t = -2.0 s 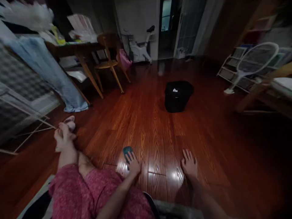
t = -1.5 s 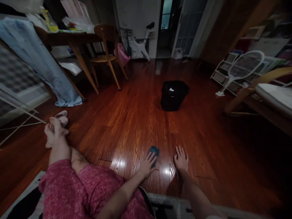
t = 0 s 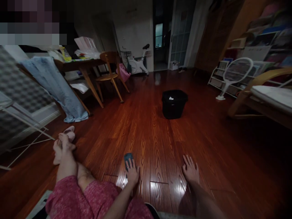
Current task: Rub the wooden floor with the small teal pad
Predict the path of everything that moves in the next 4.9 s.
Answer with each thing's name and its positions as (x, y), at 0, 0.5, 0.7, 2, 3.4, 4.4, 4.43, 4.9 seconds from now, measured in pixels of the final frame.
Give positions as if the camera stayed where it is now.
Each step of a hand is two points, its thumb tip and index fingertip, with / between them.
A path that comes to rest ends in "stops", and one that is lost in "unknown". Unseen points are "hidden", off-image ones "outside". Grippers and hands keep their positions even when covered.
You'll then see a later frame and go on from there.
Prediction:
small teal pad: (129, 159) (154, 160) (123, 159) (136, 158) (182, 175) (169, 172) (169, 169) (163, 179)
left hand: (139, 168)/(135, 162) (156, 177)/(155, 167) (140, 167)/(137, 161) (148, 174)/(144, 163) (140, 183)/(137, 168) (141, 184)/(138, 171) stops
right hand: (185, 165)/(183, 156) (185, 165)/(184, 156) (185, 166)/(184, 156) (185, 166)/(184, 156) (171, 180)/(175, 169) (171, 185)/(163, 169) (169, 181)/(162, 166) (166, 199)/(157, 185)

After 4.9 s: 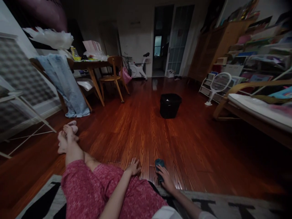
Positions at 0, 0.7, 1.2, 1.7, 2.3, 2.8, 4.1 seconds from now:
small teal pad: (160, 167) (149, 165) (198, 167) (146, 165) (200, 170) (147, 165) (176, 168)
right hand: (162, 182)/(154, 172) (148, 177)/(145, 166) (190, 171)/(193, 162) (147, 178)/(141, 167) (190, 170)/(198, 165) (147, 178)/(142, 167) (176, 180)/(171, 168)

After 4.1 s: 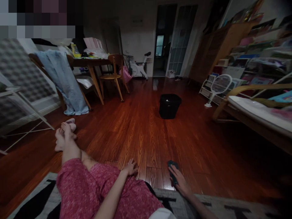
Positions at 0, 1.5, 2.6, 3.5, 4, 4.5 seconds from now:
small teal pad: (173, 168) (150, 160) (147, 166) (164, 158) (166, 168) (183, 161)
right hand: (173, 180)/(169, 168) (148, 170)/(146, 158) (147, 179)/(142, 168) (160, 166)/(160, 154) (167, 178)/(162, 168) (174, 165)/(180, 156)

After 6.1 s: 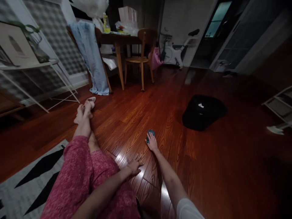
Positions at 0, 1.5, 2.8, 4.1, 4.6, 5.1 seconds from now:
small teal pad: (150, 134) (198, 192) (201, 217) (155, 178) (174, 181) (185, 198)
left hand: (140, 173)/(145, 164) (139, 176)/(145, 163) (134, 179)/(139, 165) (136, 176)/(138, 163) stops
right hand: (146, 140)/(147, 134) (190, 199)/(193, 183) (184, 207)/(200, 207) (146, 185)/(149, 172) (169, 188)/(169, 176) (171, 199)/(180, 189)

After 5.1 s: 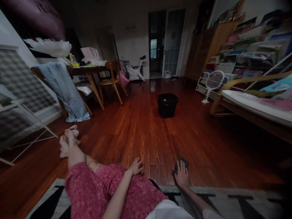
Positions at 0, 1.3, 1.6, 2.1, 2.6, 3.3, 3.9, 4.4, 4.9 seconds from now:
small teal pad: (182, 164) (167, 162) (148, 164) (200, 164) (154, 165) (195, 163) (151, 165) (196, 161) (185, 159)
right hand: (175, 172)/(177, 161) (162, 170)/(162, 160) (148, 176)/(143, 166) (193, 169)/(196, 161) (150, 176)/(149, 164) (189, 169)/(190, 159) (150, 176)/(146, 165) (191, 167)/(190, 157) (178, 164)/(181, 155)

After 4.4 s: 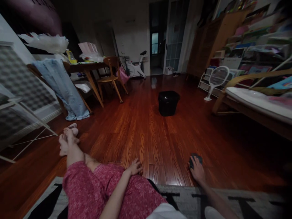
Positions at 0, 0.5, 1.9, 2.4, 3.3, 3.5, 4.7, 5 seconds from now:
small teal pad: (196, 160) (185, 158) (219, 158) (188, 134) (185, 137) (196, 145) (161, 156) (159, 157)
left hand: (144, 169)/(141, 162) (145, 172)/(143, 163) (153, 176)/(153, 161) (155, 179)/(155, 157) unknown
right hand: (191, 166)/(191, 157) (178, 163)/(181, 154) (210, 157)/(217, 154) (181, 135)/(186, 132) (180, 140)/(181, 136) (188, 147)/(192, 141) (161, 166)/(157, 155) (156, 166)/(155, 157)

